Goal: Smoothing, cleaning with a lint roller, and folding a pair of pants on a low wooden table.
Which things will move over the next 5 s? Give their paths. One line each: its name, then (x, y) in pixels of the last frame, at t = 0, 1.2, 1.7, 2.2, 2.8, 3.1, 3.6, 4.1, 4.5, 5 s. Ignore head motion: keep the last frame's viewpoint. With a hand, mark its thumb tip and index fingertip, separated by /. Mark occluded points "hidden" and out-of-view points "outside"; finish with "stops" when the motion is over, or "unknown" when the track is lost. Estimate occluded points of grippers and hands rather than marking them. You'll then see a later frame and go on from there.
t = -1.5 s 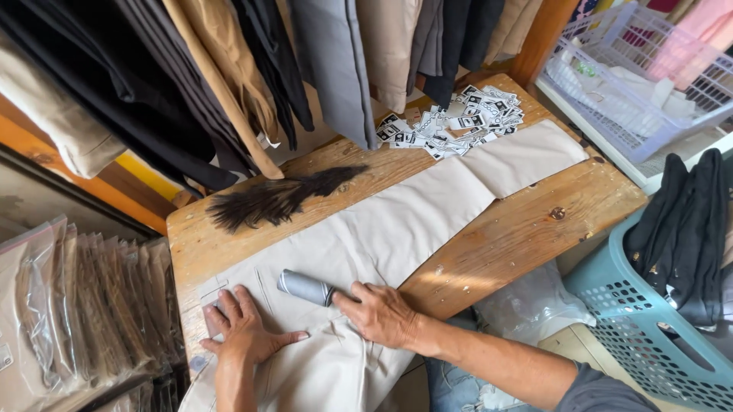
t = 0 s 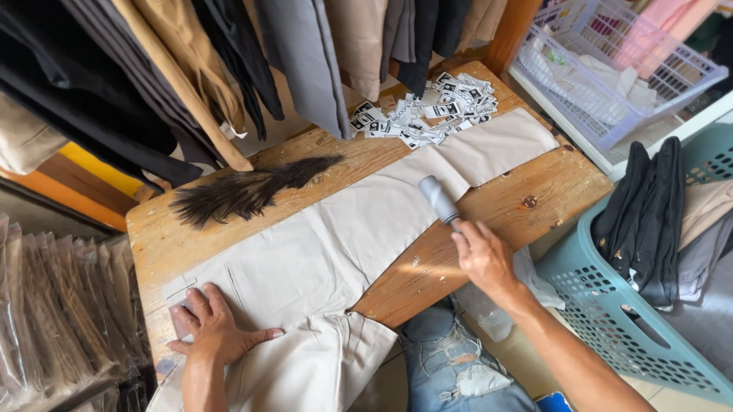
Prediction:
gray lint roller: (444, 208) (332, 128) (385, 111) stops
dark feather duster: (250, 191) (250, 191) (250, 191) (250, 191) (250, 191) (245, 190) (243, 284) (508, 186) (317, 279) (270, 229)
left hand: (284, 332)/(207, 288) (288, 332)/(206, 287) (289, 331)/(205, 287) (288, 330)/(208, 287) (288, 329)/(206, 286) (286, 332)/(206, 287) (278, 330)/(220, 290) (280, 336)/(205, 287) (265, 321)/(203, 280) (155, 321)/(123, 304)
right hand: (458, 232)/(458, 222) (312, 100)/(301, 75) (377, 77)/(376, 47) (376, 83)/(369, 55) (354, 97)/(366, 46) (287, 173)/(277, 153) (313, 293)/(269, 279) (529, 269)/(526, 224) (370, 283)/(350, 275) (306, 245)/(295, 235)

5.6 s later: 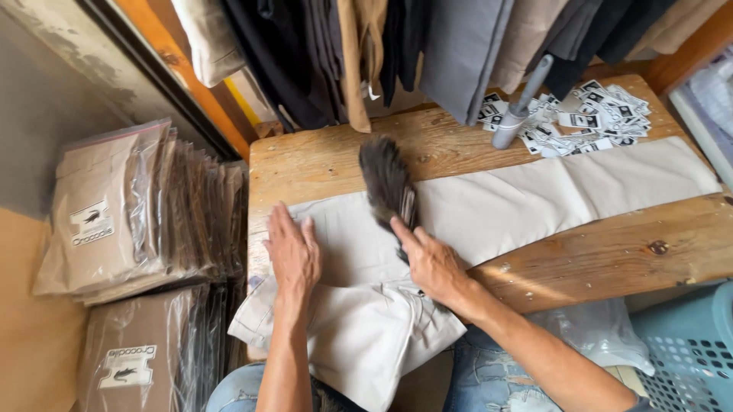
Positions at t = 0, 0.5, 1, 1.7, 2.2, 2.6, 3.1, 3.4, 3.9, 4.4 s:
light beige pants: (441, 220) (441, 220) (441, 220) (441, 220) (441, 220) (441, 220) (441, 220) (441, 220) (441, 220) (424, 239)
dark feather duster: (391, 195) (502, 210) (517, 229) outside (382, 167) (368, 146) stops
left hand: (308, 219)/(281, 204) (385, 257)/(356, 214) (367, 277)/(347, 222) (370, 280)/(350, 222) (368, 284)/(348, 222) (376, 279)/(353, 220) (372, 279)/(354, 219) (371, 276)/(352, 218) (373, 275)/(354, 218) (372, 272)/(352, 212)
right hand: (405, 245)/(389, 219) (517, 273)/(516, 240) (573, 279)/(552, 250) outside (433, 173)/(416, 159) (419, 164)/(419, 139) (581, 221)/(598, 204) (607, 206)/(635, 190) (425, 376)/(426, 348) (367, 379)/(369, 383)

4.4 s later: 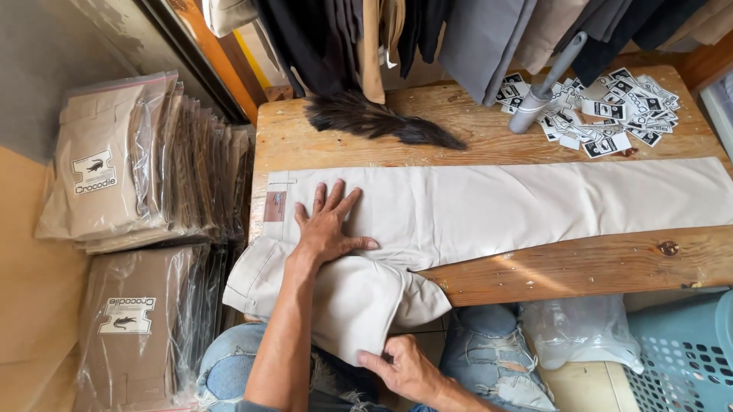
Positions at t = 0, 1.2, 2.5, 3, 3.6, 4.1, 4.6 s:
light beige pants: (429, 223) (434, 212) (414, 214) (417, 209) (411, 209) (418, 210) (436, 221)
left hand: (374, 253)/(357, 191) (290, 229)/(259, 210) (405, 253)/(382, 203) (402, 273)/(401, 260) (401, 278)/(389, 260) (403, 272)/(398, 260) (405, 279)/(413, 269)
right hand: (362, 358)/(364, 362) (455, 199)/(447, 192) (631, 209)/(642, 193) (669, 203)/outside (668, 234)/(676, 224) (690, 222)/(709, 216) (720, 221)/outside

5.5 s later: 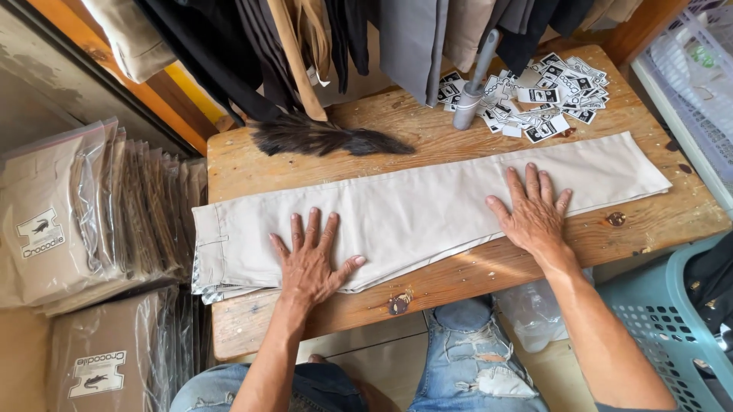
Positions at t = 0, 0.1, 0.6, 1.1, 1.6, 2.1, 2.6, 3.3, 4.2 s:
dark feather duster: (324, 138) (324, 138) (324, 138) (300, 129) (270, 253) (326, 215) (379, 322) (486, 208) (633, 192)
left hand: (363, 254)/(335, 216) (366, 258)/(336, 217) (353, 238)/(328, 211) (276, 243)/(233, 227) (210, 269)/(200, 258) (240, 228)/(231, 203) (294, 211)/(267, 190) (342, 244)/(313, 205) (332, 251)/(300, 206)
right hand: (492, 196)/(511, 171) (495, 195)/(513, 169) (472, 193)/(479, 170) (354, 148)/(339, 130) (342, 242)/(315, 231) (382, 268)/(355, 241) (459, 322)/(430, 301) (539, 285)/(514, 254) (638, 278)/(654, 235)

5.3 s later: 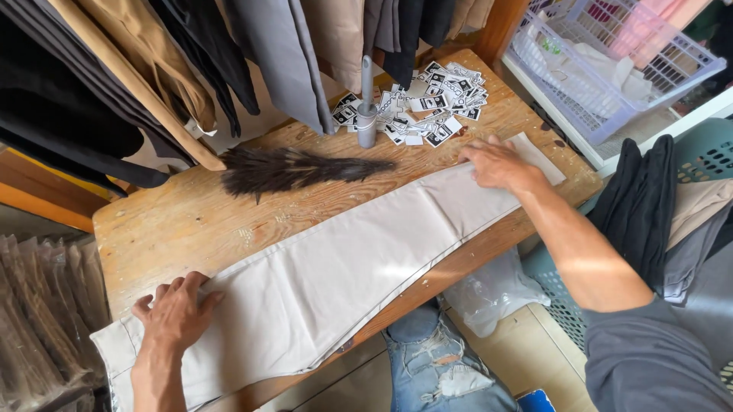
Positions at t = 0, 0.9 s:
light beige pants: (326, 269) (341, 241)
left hand: (221, 294)/(205, 284) (206, 356)/(211, 343)
right hand: (477, 174)/(462, 161) (535, 165)/(527, 153)

